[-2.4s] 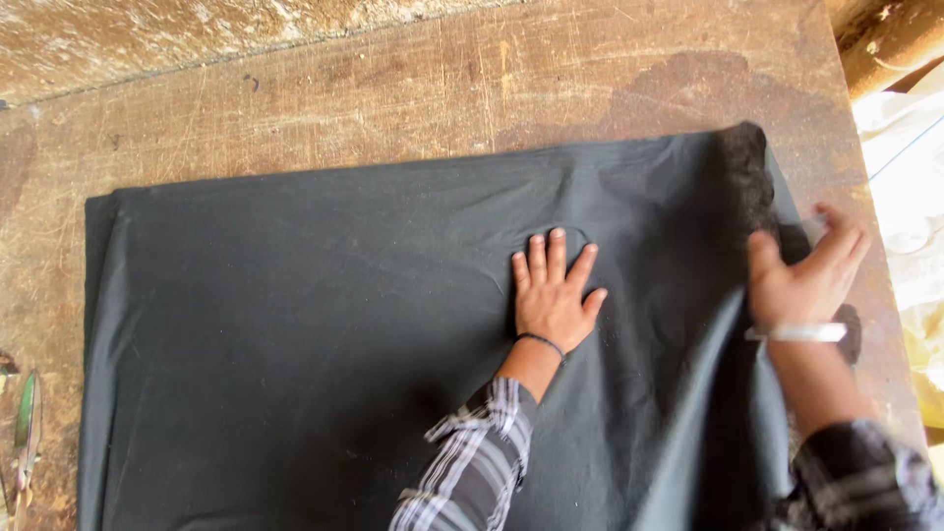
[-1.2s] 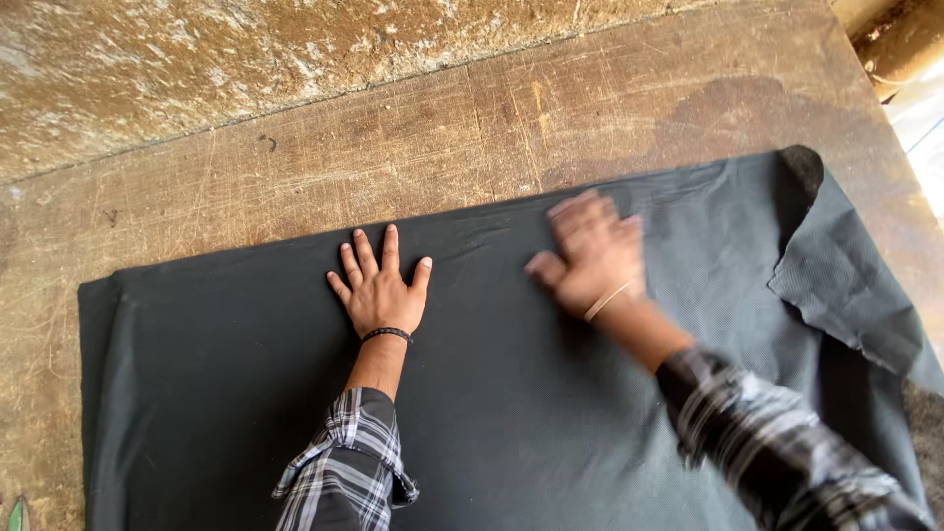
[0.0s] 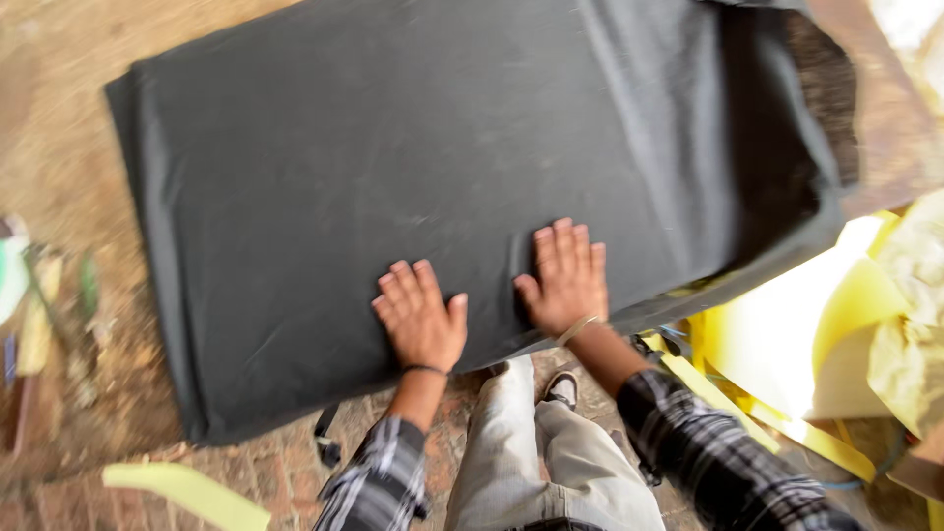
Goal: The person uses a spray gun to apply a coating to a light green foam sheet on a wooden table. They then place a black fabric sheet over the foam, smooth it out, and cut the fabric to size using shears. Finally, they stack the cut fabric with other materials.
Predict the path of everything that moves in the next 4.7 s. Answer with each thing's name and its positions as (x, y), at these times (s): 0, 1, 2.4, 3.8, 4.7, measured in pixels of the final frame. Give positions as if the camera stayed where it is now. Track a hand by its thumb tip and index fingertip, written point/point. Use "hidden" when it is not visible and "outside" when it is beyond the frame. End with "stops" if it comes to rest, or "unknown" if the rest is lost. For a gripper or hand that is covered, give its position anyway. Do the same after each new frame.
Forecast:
black fabric sheet: (457, 184) (505, 163) (487, 174) (538, 182) (517, 193)
left hand: (459, 299)/(421, 265) (263, 225)/(239, 185) (187, 53)/(146, 15) (364, 385)/(336, 341) (295, 401)/(263, 365)
right hand: (520, 277)/(550, 230) (280, 280)/(288, 220) outside (440, 347)/(462, 300) (652, 238)/(734, 239)

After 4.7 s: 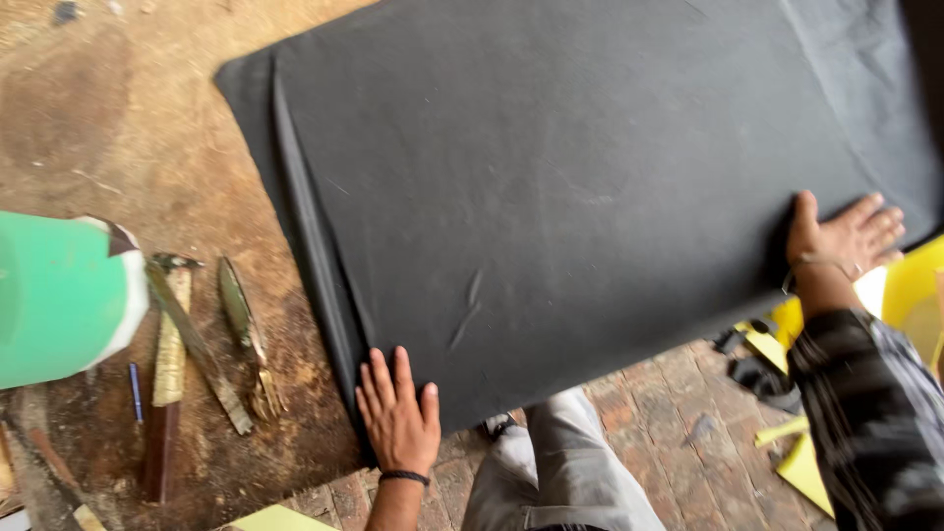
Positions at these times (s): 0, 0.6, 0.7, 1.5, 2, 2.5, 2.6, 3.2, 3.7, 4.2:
black fabric sheet: (590, 177) (575, 169) (575, 169) (575, 169) (575, 169) (575, 169) (575, 169) (575, 169) (601, 179) (596, 216)
large metal shears: (248, 339) (248, 339) (248, 339) (248, 339) (259, 345) (303, 435) (319, 462) (454, 478) (470, 521) outside
left hand: (430, 379)/(394, 343) (338, 181)/(280, 148) (338, 177)/(281, 144) (335, 217)/(295, 184) (306, 406)/(280, 378) (324, 472)/(315, 447) (352, 520)/(350, 492) (452, 528)/(446, 476) (401, 432)/(402, 425) (360, 475)/(355, 462)
right hand: (793, 197)/(871, 195) (412, 136)/(420, 80) (358, 116)/(362, 62) (336, 224)/(318, 189) (442, 479)/(419, 447) (429, 489)/(423, 471) (426, 500)/(415, 491) outside outside outside

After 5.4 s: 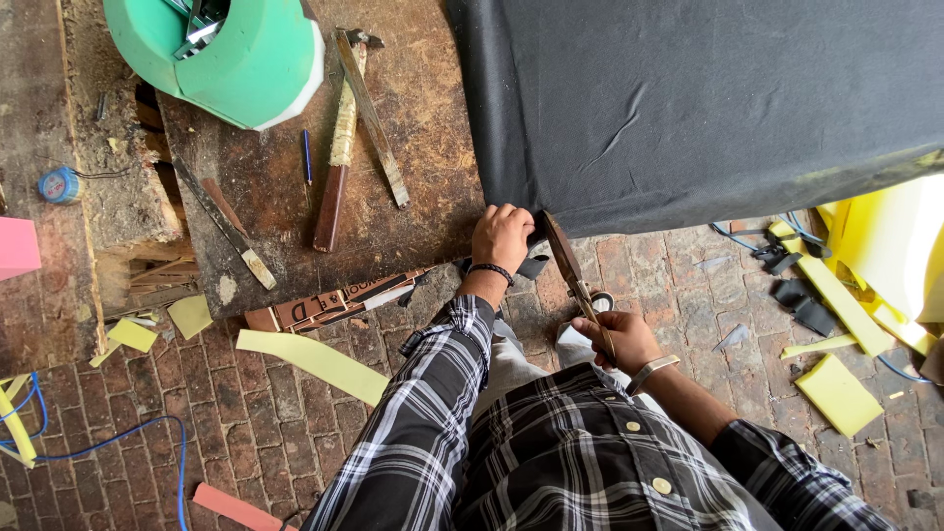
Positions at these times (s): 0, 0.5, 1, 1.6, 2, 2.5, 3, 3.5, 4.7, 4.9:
black fabric sheet: (708, 96) (727, 63) (713, 32) outside outside outside outside outside (789, 4) outside
large metal shears: (577, 283) (574, 261) (561, 220) (533, 141) (540, 131) (526, 49) outside outside (759, 279) (788, 287)
left hand: (531, 224)/(527, 224) (528, 228)/(535, 211) (524, 227)/(531, 210) (513, 203)/(516, 194) (504, 60)/(494, 15) (497, 62)/(488, 20) (494, 48)/(483, 12) (490, 43)/(478, 4) (521, 282)/(506, 271) (526, 286)/(509, 270)
right hand: (578, 321)/(591, 338) (569, 298)/(576, 319) (557, 260)/(565, 280) (527, 180)/(534, 206) (535, 177)/(544, 205) (524, 100)/(531, 128) outside outside (725, 326)/(726, 338) (754, 329)/(749, 344)

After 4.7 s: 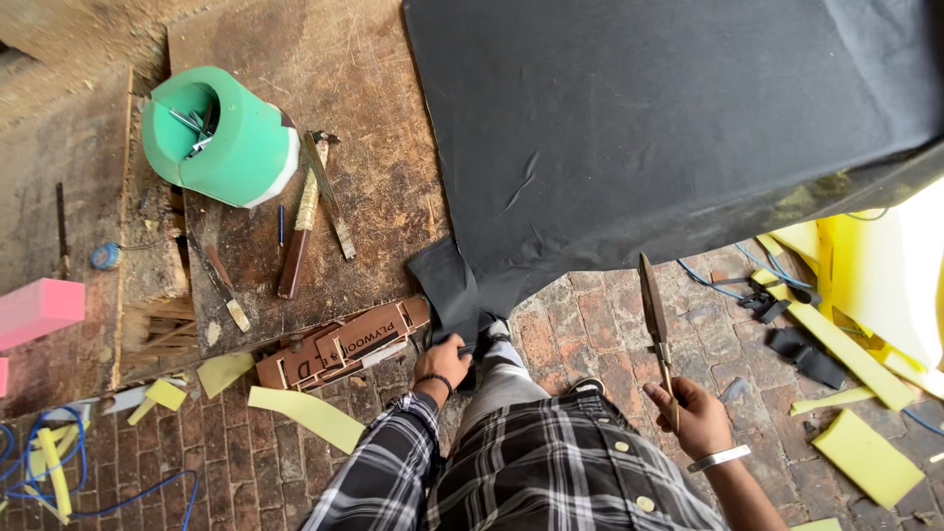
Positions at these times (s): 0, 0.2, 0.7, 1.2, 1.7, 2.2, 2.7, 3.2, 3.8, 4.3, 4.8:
black fabric sheet: (664, 111) (647, 106) (647, 106) (647, 106) (647, 106) (647, 106) (647, 106) (647, 106) (621, 122) (585, 126) (559, 159)
large metal shears: (659, 339) (685, 345) (791, 309) (860, 260) (887, 235) (889, 238) (862, 249) (861, 235) (849, 240) (788, 134) (765, 87)
left hand: (470, 353)/(460, 343) (479, 356)/(466, 342) (664, 224)/(670, 206) (808, 190)/(825, 164) (814, 189)/(823, 167) (801, 199)/(811, 179) (795, 200)/(802, 165) (779, 211)/(786, 176) (873, 182)/(847, 149) (915, 130)/(892, 139) (853, 72)/(823, 72)
right hand: (647, 387)/(655, 400) (675, 389)/(679, 405) (770, 346)/(763, 364) (854, 291)/(847, 317) (920, 259)/(925, 293) (932, 254)/(916, 288) (873, 272)/(878, 302) (871, 258)/(879, 295) (848, 253)/(866, 275) (805, 173)/(804, 161) (793, 135)/(800, 144)

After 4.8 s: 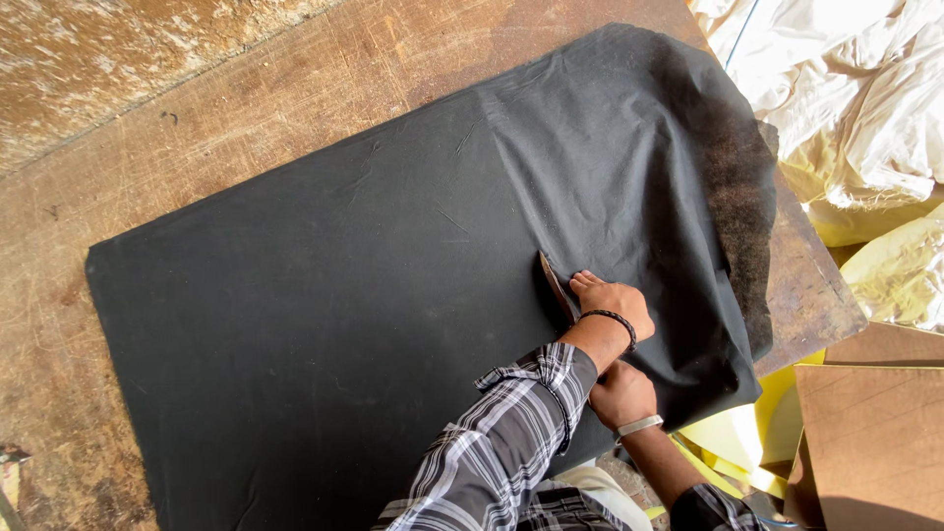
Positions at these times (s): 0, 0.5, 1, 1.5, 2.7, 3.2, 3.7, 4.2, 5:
black fabric sheet: (383, 317) (361, 330) stops
large metal shears: (561, 292) (536, 253) (518, 204) (494, 152) (714, 336) (679, 416) (701, 405) (675, 354) (582, 399)
black fabric offcut: hidden hidden hidden hidden (779, 305) (774, 309) (806, 339) (640, 472) (627, 424)
left hand: (634, 315)/(613, 291) (511, 232)/(502, 212) (479, 247)/(458, 213) (478, 239)/(455, 205) (512, 347)/(476, 309) (545, 446)/(500, 460) (593, 447)/(589, 460) (635, 449)/(635, 461) (656, 444)/(646, 449)
right hand: (581, 374)/(596, 370) (532, 300)/(557, 306) (508, 245)/(539, 256) (482, 190)/(519, 197) (712, 379)/(732, 380) (717, 465)/(724, 459) (753, 445)/(761, 434) (731, 357)/(737, 348) (624, 400)/(638, 383)

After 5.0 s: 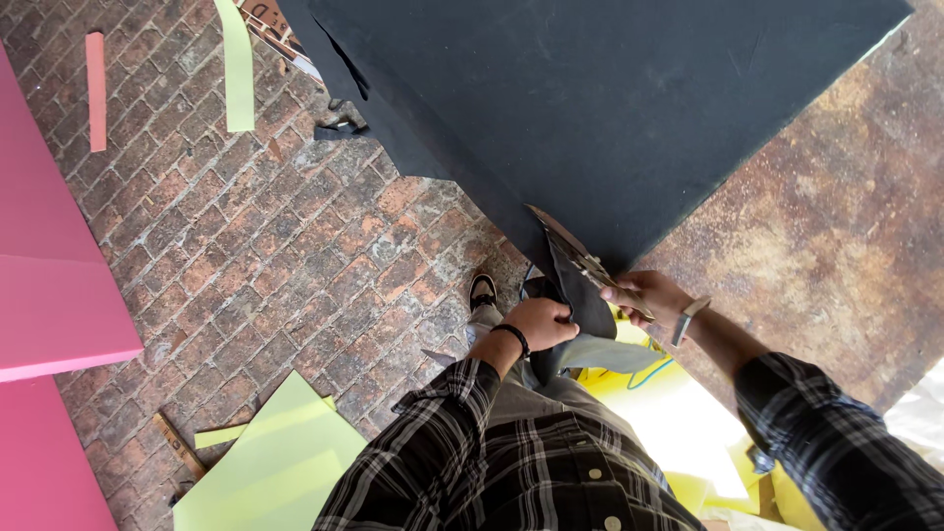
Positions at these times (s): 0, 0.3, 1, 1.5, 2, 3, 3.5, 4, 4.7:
large metal shears: (586, 263) (546, 227) (544, 230) (490, 183) (423, 88) (410, 103) (340, 57) (325, 74) (336, 130)
black fabric offcut: (568, 317) (552, 307) (496, 248) (475, 210) (452, 161) (362, 84) (344, 87) (332, 91) (367, 125)
left hand: (577, 330)/(563, 330) (572, 327)/(557, 330) (496, 202)/(497, 205) (480, 217)/(476, 221) (489, 207)/(482, 213) (360, 74)/(365, 91) (332, 81)/(339, 93) (312, 84)/(306, 88) (317, 97)/(324, 117)
right hand: (604, 292)/(616, 306) (558, 254)/(575, 270) (556, 263)/(571, 275) (499, 209)/(516, 222) (430, 111)/(451, 128) (410, 124)/(421, 140) (334, 74)/(350, 92) (311, 93)/(328, 116) (311, 156)/(323, 177)

